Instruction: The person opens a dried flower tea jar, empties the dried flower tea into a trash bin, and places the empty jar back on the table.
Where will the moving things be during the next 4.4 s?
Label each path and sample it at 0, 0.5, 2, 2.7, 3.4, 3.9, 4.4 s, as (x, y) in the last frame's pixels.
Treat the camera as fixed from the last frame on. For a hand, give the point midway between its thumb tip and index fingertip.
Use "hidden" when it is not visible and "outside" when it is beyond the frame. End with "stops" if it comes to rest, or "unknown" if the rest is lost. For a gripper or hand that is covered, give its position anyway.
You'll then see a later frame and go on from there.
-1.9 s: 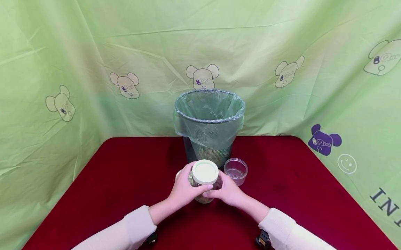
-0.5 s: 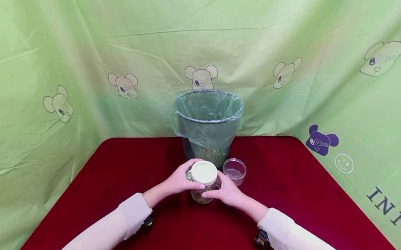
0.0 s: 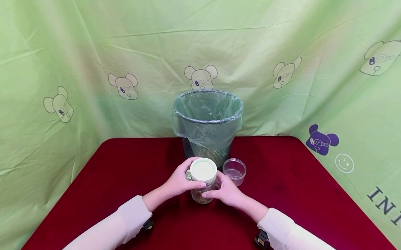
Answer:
pale green jar lid: (203, 169) (192, 163) (171, 159) (173, 160) stops
left hand: (208, 172) (195, 166) (174, 160) (176, 161) (175, 164) (174, 167) (174, 167)

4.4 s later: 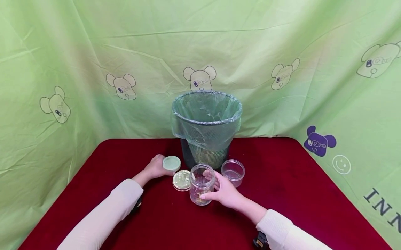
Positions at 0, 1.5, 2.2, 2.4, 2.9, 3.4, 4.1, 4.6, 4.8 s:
clear glass jar: (201, 185) hidden (202, 185) (202, 185) (202, 185) (202, 185) (214, 176) (233, 162) (242, 152)
left hand: (172, 168) (168, 121) (177, 105) (179, 105) (183, 108) stops

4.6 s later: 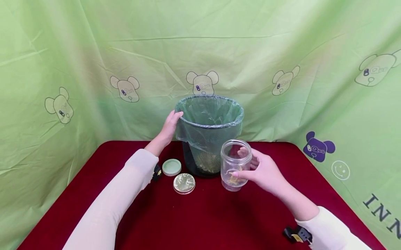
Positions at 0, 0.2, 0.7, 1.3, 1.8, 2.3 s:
clear glass jar: (235, 165) (244, 155) (260, 130) (258, 103) (249, 91) (241, 89)
right hand: (239, 164) (248, 155) (263, 131) (261, 103) (253, 93) (246, 89)

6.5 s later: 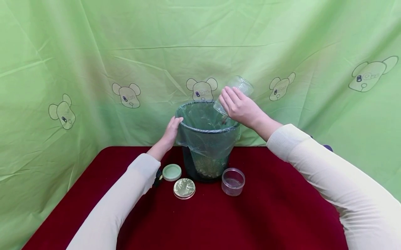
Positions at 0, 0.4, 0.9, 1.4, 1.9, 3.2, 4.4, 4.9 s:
clear glass jar: (233, 97) (233, 96) (230, 95) (229, 95) (226, 93) (224, 96) (235, 89) (241, 92)
right hand: (227, 99) (226, 100) (224, 101) (222, 103) (219, 102) (218, 104) (240, 85) (247, 92)

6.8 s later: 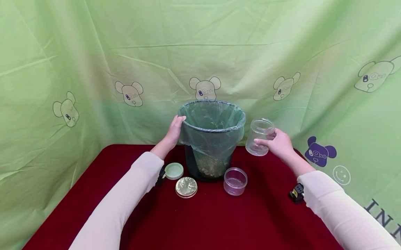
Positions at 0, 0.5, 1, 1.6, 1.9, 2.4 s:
clear glass jar: (260, 137) (259, 147) (253, 155) (249, 160) stops
right hand: (267, 137) (264, 146) (259, 155) (254, 160) (252, 161) (253, 163)

